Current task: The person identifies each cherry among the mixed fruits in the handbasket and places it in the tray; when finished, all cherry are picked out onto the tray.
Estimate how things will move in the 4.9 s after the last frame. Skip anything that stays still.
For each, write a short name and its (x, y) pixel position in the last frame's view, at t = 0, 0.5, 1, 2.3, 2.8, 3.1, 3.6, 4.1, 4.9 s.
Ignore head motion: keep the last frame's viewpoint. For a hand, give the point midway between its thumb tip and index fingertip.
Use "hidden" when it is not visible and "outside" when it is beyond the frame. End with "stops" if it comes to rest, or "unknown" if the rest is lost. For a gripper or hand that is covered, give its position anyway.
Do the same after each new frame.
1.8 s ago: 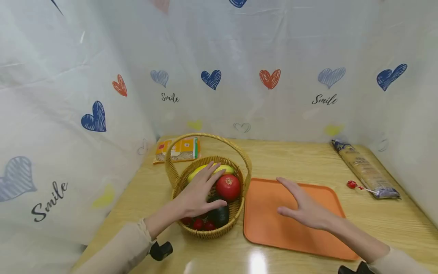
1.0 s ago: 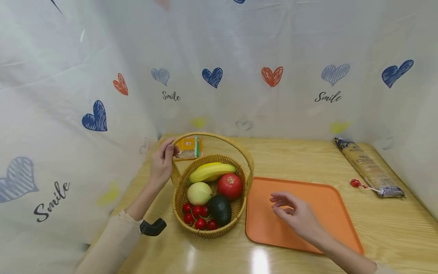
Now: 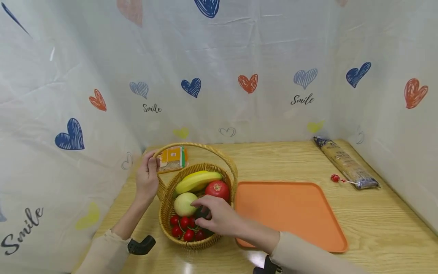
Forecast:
red cherry: (185, 222) (185, 222) hidden (246, 186) (252, 189) (251, 192) (252, 194) stops
right hand: (191, 216) (181, 226) (178, 228) (242, 189) (249, 191) (248, 195) (248, 196) (249, 195) (239, 203)

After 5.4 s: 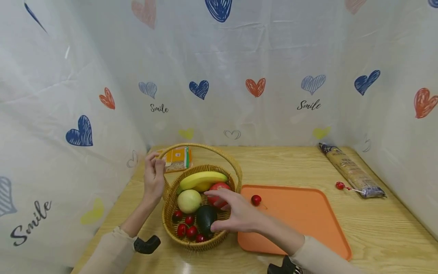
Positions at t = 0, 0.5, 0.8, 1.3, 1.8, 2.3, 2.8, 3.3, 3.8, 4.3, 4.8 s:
red cherry: (192, 232) (192, 232) (192, 232) hidden hidden hidden hidden (190, 222) (248, 203) (279, 198) (277, 200)
right hand: (204, 212) (189, 211) (184, 213) (181, 234) (182, 233) (184, 228) (181, 228) (195, 224) (254, 206) (284, 200) (282, 201)

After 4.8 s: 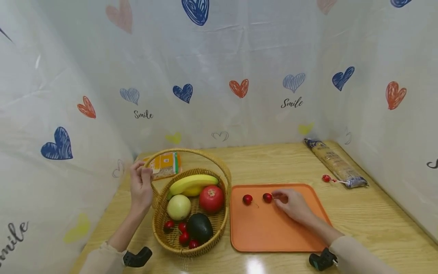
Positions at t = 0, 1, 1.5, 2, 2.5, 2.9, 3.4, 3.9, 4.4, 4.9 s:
right hand: (272, 199) (227, 213) (192, 217) (173, 226) (166, 230) (160, 239) (168, 245) (180, 248) (183, 248) (173, 243)

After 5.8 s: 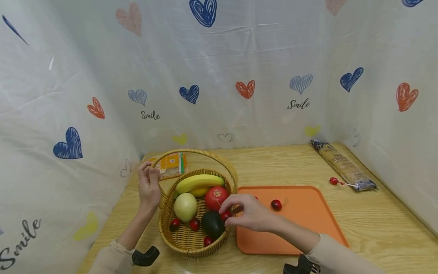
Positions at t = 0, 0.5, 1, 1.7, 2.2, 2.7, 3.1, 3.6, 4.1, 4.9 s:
red cherry: (226, 216) (258, 213) (294, 195) (306, 198) (305, 201) (304, 201) (304, 201) (299, 205) stops
right hand: (220, 221) (253, 216) (289, 196) (302, 200) (301, 204) (300, 203) (300, 202) (295, 191) (268, 201) (203, 219)

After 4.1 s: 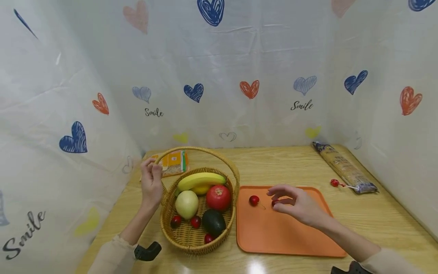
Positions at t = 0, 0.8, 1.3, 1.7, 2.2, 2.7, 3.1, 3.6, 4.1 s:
right hand: (271, 200) (205, 216) (186, 221) (181, 225) (183, 233) (195, 234) (185, 234) (183, 231) (193, 229)

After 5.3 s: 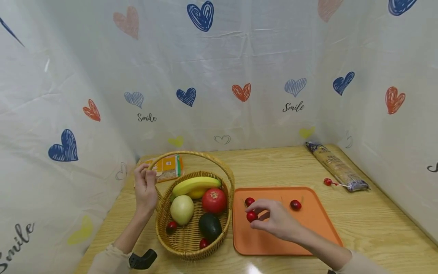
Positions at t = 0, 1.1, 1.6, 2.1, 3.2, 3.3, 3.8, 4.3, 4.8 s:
red cherry: (252, 217) (256, 232) (256, 232) (253, 239) stops
right hand: (246, 221) (251, 239) (251, 239) (253, 232) (213, 223) (205, 225) (177, 228) (163, 237) (162, 236)

